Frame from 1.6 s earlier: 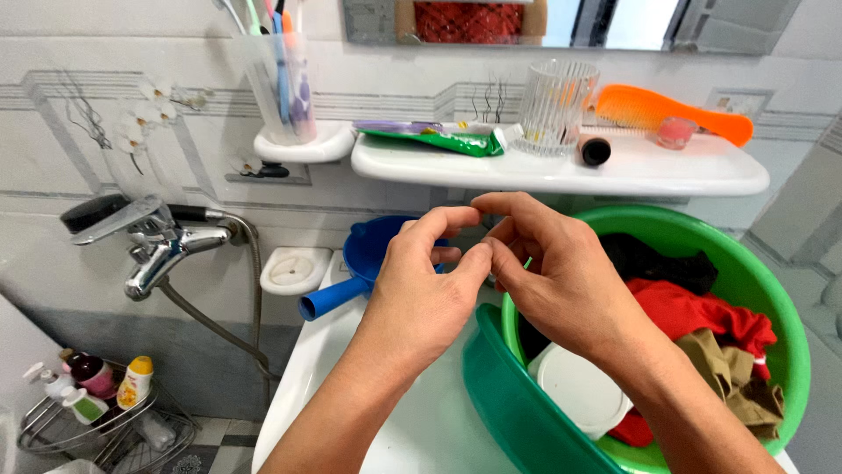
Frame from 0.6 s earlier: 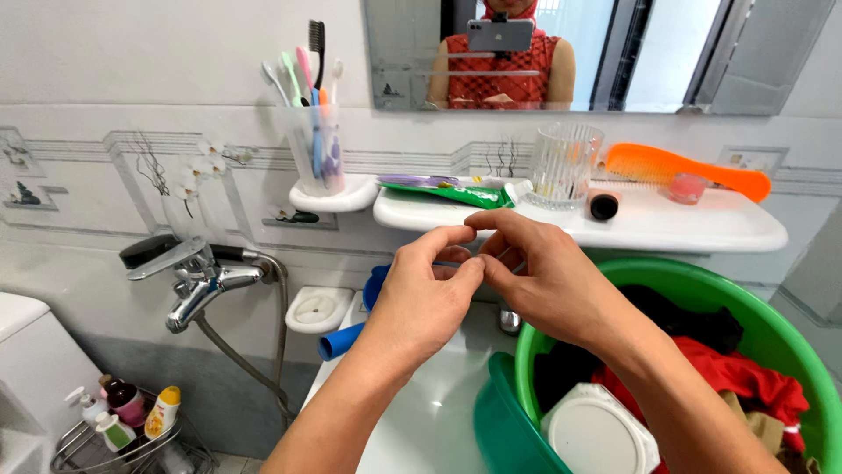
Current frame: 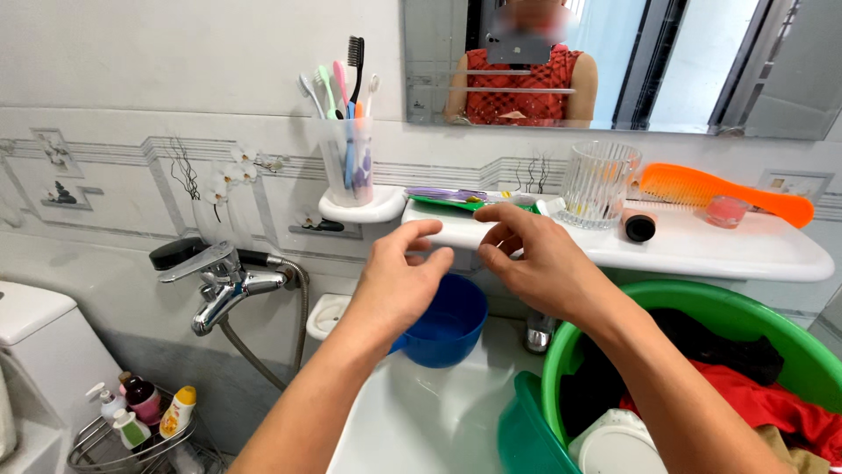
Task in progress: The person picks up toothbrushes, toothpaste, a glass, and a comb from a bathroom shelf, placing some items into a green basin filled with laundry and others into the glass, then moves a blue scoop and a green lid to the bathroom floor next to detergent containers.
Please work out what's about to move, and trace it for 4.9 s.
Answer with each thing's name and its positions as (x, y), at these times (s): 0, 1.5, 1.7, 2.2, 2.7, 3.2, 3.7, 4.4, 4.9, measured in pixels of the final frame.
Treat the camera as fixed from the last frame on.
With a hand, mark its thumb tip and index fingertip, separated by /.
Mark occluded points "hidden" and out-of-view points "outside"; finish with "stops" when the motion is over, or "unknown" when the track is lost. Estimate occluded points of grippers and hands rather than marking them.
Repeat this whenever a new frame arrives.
translucent plastic toothbrush cup: (346, 162) (353, 153) (354, 149) (362, 152) (367, 201) (379, 243) (393, 275) (408, 280) (414, 282)
green toothpaste tube: (463, 205) (473, 211) (471, 204) (473, 154) (495, 200) (511, 172) (525, 140) (506, 140) (453, 153)
left hand: (448, 254)/(437, 225) (382, 172)/(337, 165) (382, 169)/(340, 162) (394, 172)/(333, 157) (404, 220)/(344, 207) (413, 258)/(355, 236) (424, 301)/(365, 268) (435, 310)/(381, 268) (441, 311)/(395, 265)
right hand: (485, 249)/(477, 218) (485, 224)/(500, 213) (495, 216)/(505, 219) (507, 178)/(510, 184) (522, 161)/(514, 171) (524, 158)/(571, 110) (530, 134)/(531, 119) (518, 132)/(517, 116) (479, 152)/(467, 163)

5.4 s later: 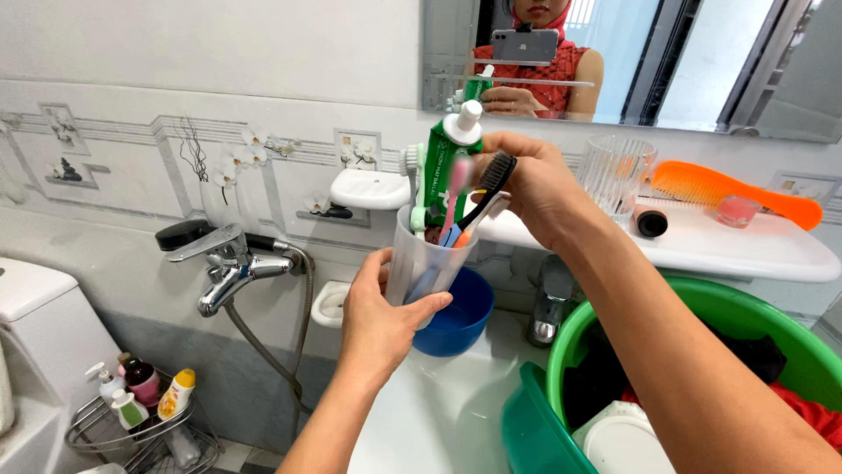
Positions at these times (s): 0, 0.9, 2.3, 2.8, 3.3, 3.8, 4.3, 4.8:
translucent plastic toothbrush cup: (426, 263) (407, 236) (368, 150) (371, 153) (383, 156) (387, 172) (386, 194) (370, 218)
green toothpaste tube: (447, 169) (413, 161) (363, 85) (365, 81) (376, 79) (382, 90) (382, 113) (369, 141)
purple toothbrush: hidden hidden (469, 193) (473, 193) (481, 191) (480, 191) (482, 169) (507, 149)
left hand: (448, 299)/(401, 253) (429, 266)/(389, 232) (396, 167)/(348, 153) (398, 172)/(354, 157) (409, 176)/(371, 160) (413, 191)/(378, 171) (412, 217)/(373, 196) (398, 238)/(351, 214)
right hand: (475, 157)/(465, 157) (468, 160)/(446, 159) (515, 203)/(501, 197) (514, 207)/(505, 201) (524, 205)/(524, 205) (519, 197)/(517, 197) (510, 164)/(508, 163) (567, 111)/(558, 124)

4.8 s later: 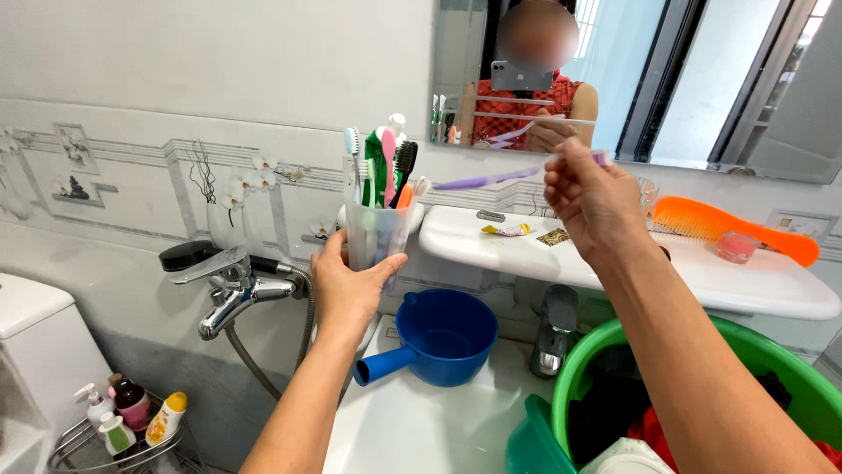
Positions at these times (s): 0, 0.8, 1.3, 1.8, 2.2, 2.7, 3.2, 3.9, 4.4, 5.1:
translucent plastic toothbrush cup: (378, 240) (408, 263) (416, 255) (377, 182) (380, 172) (381, 171) (377, 173) (391, 179) stops
green toothpaste tube: (379, 165) (423, 197) (421, 186) (372, 113) (376, 107) (376, 111) (375, 113) (397, 112) stops
purple toothbrush: (513, 175) (475, 194) (458, 205) (405, 117) (407, 112) (407, 112) (405, 112) (419, 115) stops
ribbed clear drinking glass: (643, 203) (643, 203) (643, 203) (643, 203) (643, 203) (643, 203) (643, 203) (643, 203) (638, 208) (634, 220)
peach cosmetic tube with black cap: (663, 253) (663, 253) (663, 253) (663, 253) (663, 253) (663, 253) (663, 253) (663, 253) (664, 259) (684, 233)
left hand: (404, 260)/(357, 234) (426, 293)/(384, 247) (433, 280)/(387, 242) (402, 203)/(366, 189) (405, 191)/(361, 174) (405, 192)/(362, 177) (403, 197)/(343, 174) (607, 232)/(564, 192) (669, 216)/(580, 178) (645, 229)/(595, 203)
right hand: (573, 140)/(564, 153) (487, 148)/(488, 167) (457, 174)/(456, 192) (472, 199)/(462, 213) (475, 218)/(464, 231) (488, 227)/(477, 239) (535, 230)/(519, 238) (687, 234)/(701, 228) (637, 246)/(684, 272) (664, 217)/(671, 238)

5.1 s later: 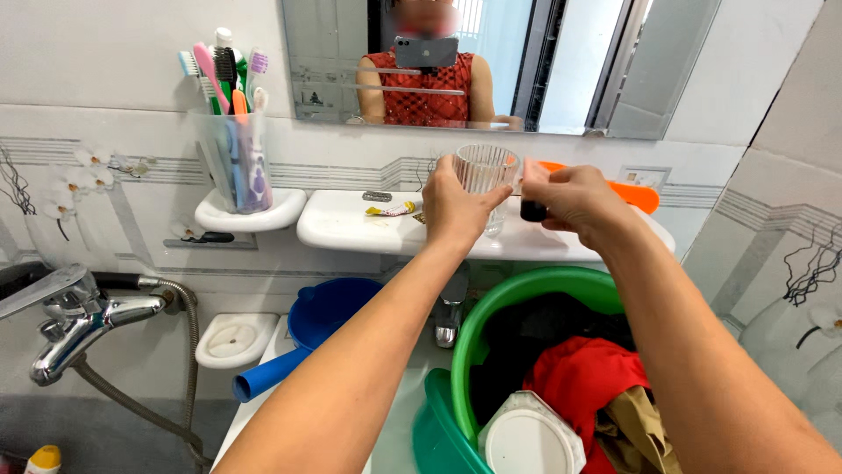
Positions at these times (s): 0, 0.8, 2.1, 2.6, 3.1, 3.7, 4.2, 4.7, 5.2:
ribbed clear drinking glass: (485, 184) (453, 228) (458, 243) (486, 241) (485, 241) (476, 245) (458, 261) (449, 268) (447, 275)
peach cosmetic tube with black cap: (533, 192) (541, 155) (472, 230) (499, 227) (498, 226) (489, 234) (471, 252) (462, 263) (452, 275)
small pink jar: hidden hidden hidden (590, 201) (586, 198) (553, 196) (521, 199) (481, 215) (466, 234)
left hand: (508, 191)/(464, 170) (486, 254)/(430, 204) (489, 267)/(436, 218) (514, 263)/(463, 222) (514, 265)/(458, 221) (507, 271)/(448, 223) (488, 289)/(430, 239) (482, 297)/(425, 249) (478, 304)/(424, 251)
right hand: (523, 178)/(533, 197) (548, 149)/(551, 140) (553, 193)/(550, 197) (577, 209)/(597, 205) (585, 197)/(601, 198) (544, 209)/(566, 183) (515, 216)/(520, 186) (473, 239)/(486, 200) (454, 264)/(467, 227)

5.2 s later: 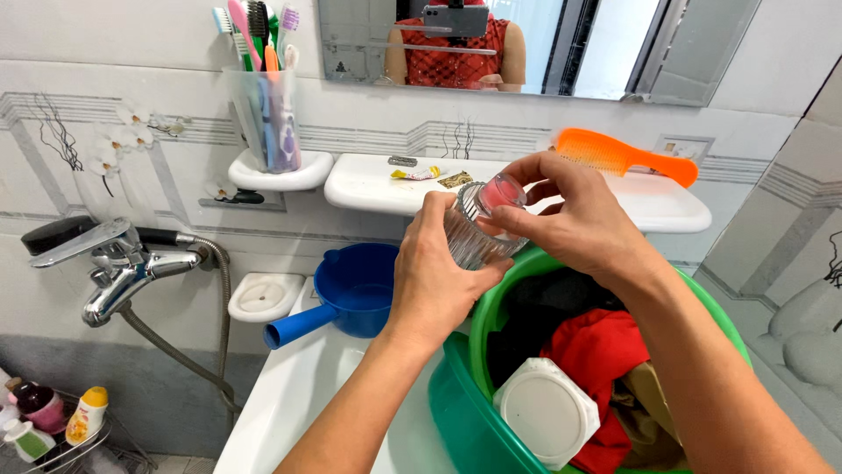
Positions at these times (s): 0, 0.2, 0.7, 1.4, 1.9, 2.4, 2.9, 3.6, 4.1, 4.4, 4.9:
ribbed clear drinking glass: (482, 232) (484, 234) (485, 236) (478, 237) (476, 234) (439, 225) (411, 218) (408, 222) (409, 223) (423, 201) (480, 162)
peach cosmetic tube with black cap: (489, 228) (489, 229) (489, 230) (489, 233) (485, 230) (453, 223) (425, 215) (423, 217) (424, 218) (440, 196) (494, 146)
small pink jar: (500, 195) (500, 200) (490, 205) (484, 206) (476, 209) (438, 203) (409, 196) (406, 200) (408, 201) (423, 178) (481, 130)
gold patterned razor blade: (455, 179) (455, 179) (455, 179) (455, 179) (455, 179) (455, 179) (446, 183) (470, 199) (470, 200) (488, 172) (541, 150)
left hand: (511, 262)/(459, 208) (512, 268)/(465, 212) (511, 271)/(465, 217) (508, 271)/(459, 218) (505, 269)/(453, 213) (469, 255)/(416, 208) (444, 248)/(388, 203) (442, 247)/(388, 207) (443, 249)/(389, 209) (457, 229)/(403, 188) (511, 181)/(453, 141)
right hand: (489, 222)/(502, 188) (490, 221)/(504, 194) (479, 214)/(503, 186) (472, 215)/(484, 200) (482, 207)/(477, 206) (483, 176)/(471, 167) (462, 189)/(458, 189) (485, 217)/(478, 194) (492, 206)/(488, 195) (507, 183)/(508, 173) (551, 162)/(552, 160)

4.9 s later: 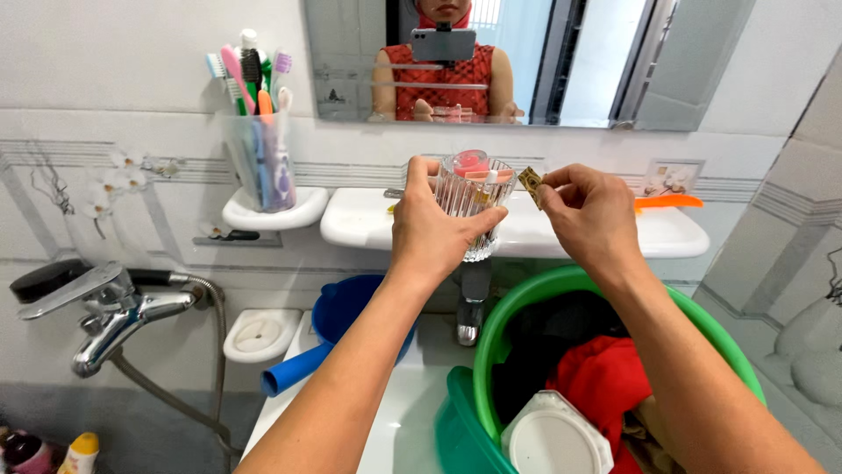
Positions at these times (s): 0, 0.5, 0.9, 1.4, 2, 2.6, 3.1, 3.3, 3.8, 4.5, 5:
ribbed clear drinking glass: (471, 198) (505, 189) (513, 191) stops
peach cosmetic tube with black cap: (484, 180) (520, 169) (527, 169) (530, 179) stops
small pink jar: (471, 165) (504, 156) (509, 155) stops
gold patterned razor blade: (531, 184) (568, 176) (577, 182) (503, 198) (334, 207) (335, 220) (307, 232) (300, 241) (305, 251) (383, 266) (425, 266)
silver razor blade: (393, 194) (393, 194) (393, 194) (393, 194) hidden hidden hidden (363, 219) (370, 234) (428, 247) (470, 247)
left hand: (504, 212)/(443, 173) (533, 198)/(477, 166) (542, 196)/(484, 165) (453, 175)/(454, 206) (353, 195)/(376, 214) (338, 200)/(357, 213) (313, 216)/(331, 224) (306, 225)/(323, 234) (312, 238)/(326, 243) (386, 263)/(386, 249) (416, 253)/(430, 256)
right hand: (543, 190)/(544, 187) (577, 192)/(580, 190) (583, 196)/(588, 195) (519, 209)/(524, 206) (370, 220)/(379, 216) (388, 193)/(411, 193) (363, 210)/(386, 219) (349, 234)/(375, 226) (374, 246)/(371, 229) (438, 236)/(432, 249) (482, 236)/(474, 252)

